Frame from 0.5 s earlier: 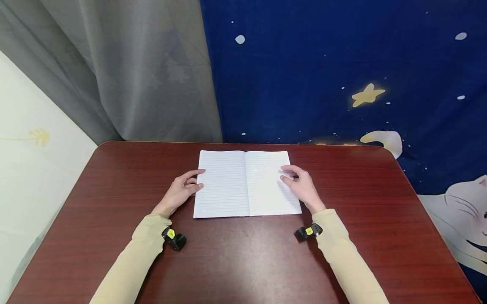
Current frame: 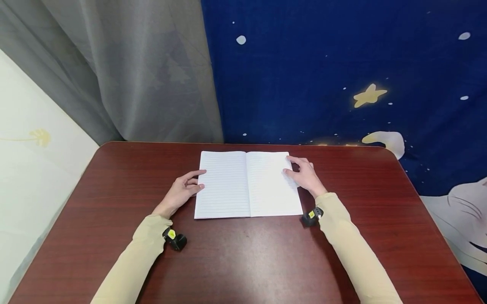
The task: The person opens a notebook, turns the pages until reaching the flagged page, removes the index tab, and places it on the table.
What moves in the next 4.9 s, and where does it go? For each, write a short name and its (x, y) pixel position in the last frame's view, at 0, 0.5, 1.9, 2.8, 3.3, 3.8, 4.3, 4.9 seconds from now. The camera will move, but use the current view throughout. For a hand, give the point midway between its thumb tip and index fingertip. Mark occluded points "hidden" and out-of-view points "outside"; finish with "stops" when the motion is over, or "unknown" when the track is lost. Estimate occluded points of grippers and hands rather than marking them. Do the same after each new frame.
white lined notebook page: (272, 183) (272, 183) (273, 180) (272, 179) (269, 178) (252, 175) (236, 177) (223, 180)
right hand: (280, 163) (280, 162) (284, 161) (279, 158) (265, 157) (251, 159) (236, 161) (222, 167)

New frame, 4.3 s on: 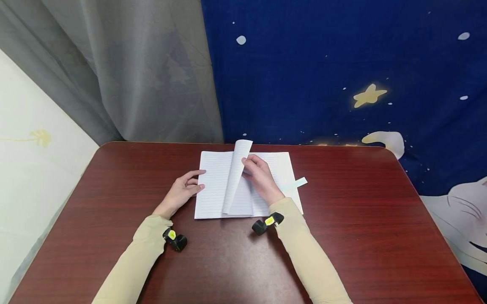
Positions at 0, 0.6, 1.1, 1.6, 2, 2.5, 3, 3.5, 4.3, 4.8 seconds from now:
white lined notebook page: (236, 177) (223, 180) (217, 184) (223, 184) stops
right hand: (237, 161) (222, 167) (216, 174) (217, 175) (228, 178) (244, 177) (261, 177) (280, 180) (289, 184) (292, 184)

